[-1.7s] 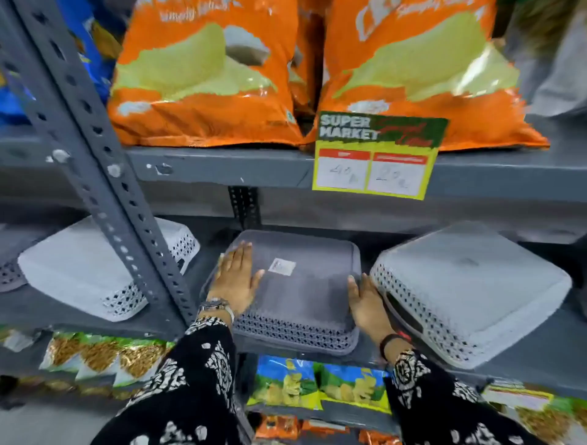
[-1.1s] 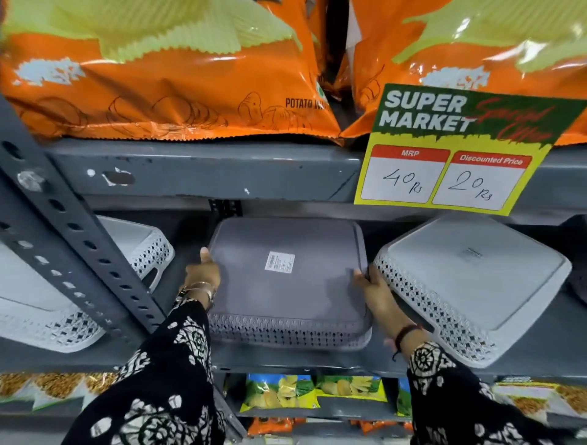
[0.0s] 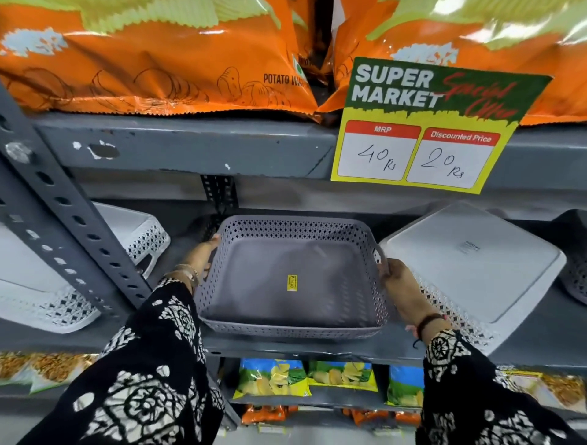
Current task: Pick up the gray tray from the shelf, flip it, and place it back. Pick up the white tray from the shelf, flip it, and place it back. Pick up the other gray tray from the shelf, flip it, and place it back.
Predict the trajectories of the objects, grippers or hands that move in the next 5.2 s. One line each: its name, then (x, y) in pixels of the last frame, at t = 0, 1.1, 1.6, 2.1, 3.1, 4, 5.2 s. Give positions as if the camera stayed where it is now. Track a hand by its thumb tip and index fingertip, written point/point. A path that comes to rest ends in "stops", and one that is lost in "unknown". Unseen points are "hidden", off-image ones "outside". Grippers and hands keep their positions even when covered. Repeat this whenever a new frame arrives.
white plastic tray: (471, 273) (471, 278) (463, 280) (514, 240) (470, 286) (430, 276) (430, 276)
gray plastic tray: (574, 255) (574, 255) (574, 255) (574, 255) (574, 255) outside outside
left hand: (221, 232)/(219, 245) (419, 226)/(393, 235) (418, 250)/(395, 270) (414, 205)/(446, 204) (422, 228)/(395, 245) outside outside/(564, 238)
right hand: (378, 272)/(372, 271) (538, 223)/(528, 226) (523, 226)/(514, 236) outside (565, 265)/(555, 257) outside outside

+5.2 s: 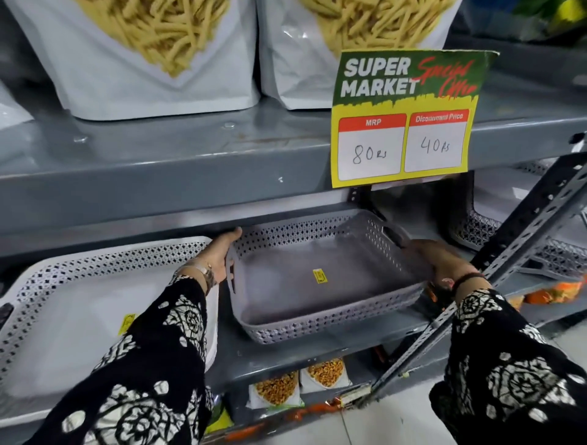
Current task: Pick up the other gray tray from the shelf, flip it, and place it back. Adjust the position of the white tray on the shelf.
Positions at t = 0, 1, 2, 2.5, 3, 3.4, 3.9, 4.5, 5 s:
white plastic tray: (96, 317) (133, 317) (147, 315) (150, 305) (150, 302) (150, 314) stops
gray plastic tray: (323, 273) (347, 270) stops
left hand: (246, 228)/(239, 237) (55, 304)/(40, 277) outside outside outside outside outside outside outside
right hand: (401, 243)/(399, 250) (207, 280)/(233, 257) (224, 314)/(228, 283) (231, 287)/(224, 255) (230, 285)/(224, 252) (232, 294)/(222, 259) (231, 299)/(222, 263) (225, 295)/(220, 265) (226, 295)/(221, 265)

